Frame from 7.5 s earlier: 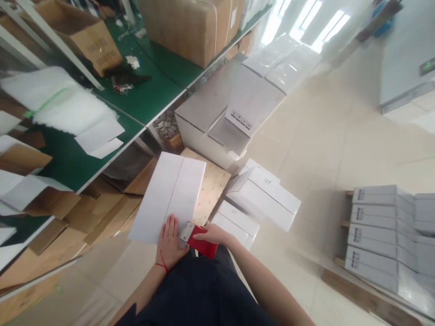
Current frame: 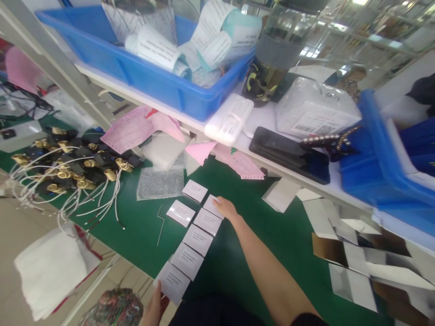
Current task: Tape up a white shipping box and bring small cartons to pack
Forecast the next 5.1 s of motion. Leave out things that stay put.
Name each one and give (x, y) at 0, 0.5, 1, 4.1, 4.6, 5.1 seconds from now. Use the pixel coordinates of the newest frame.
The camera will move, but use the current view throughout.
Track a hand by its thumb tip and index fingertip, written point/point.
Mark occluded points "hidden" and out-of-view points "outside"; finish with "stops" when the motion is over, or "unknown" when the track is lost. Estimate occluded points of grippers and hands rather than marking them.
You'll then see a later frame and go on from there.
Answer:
row of five small white cartons: (196, 241) (242, 270) (293, 304) hidden hidden hidden
left hand: (162, 281)/(168, 285) (203, 264)/(199, 256) (251, 285)/(253, 250) unknown
right hand: (214, 200)/(215, 201) (282, 290)/(279, 292) outside/(331, 313) unknown

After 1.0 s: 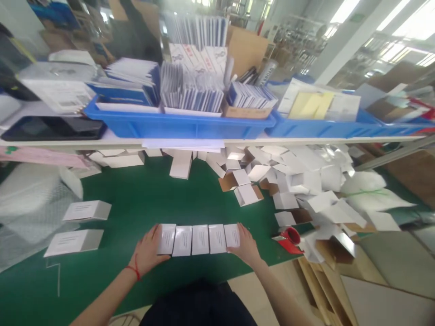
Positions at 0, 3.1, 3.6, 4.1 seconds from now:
row of five small white cartons: (200, 240) outside outside outside
right hand: (230, 248)/(236, 225) outside outside outside

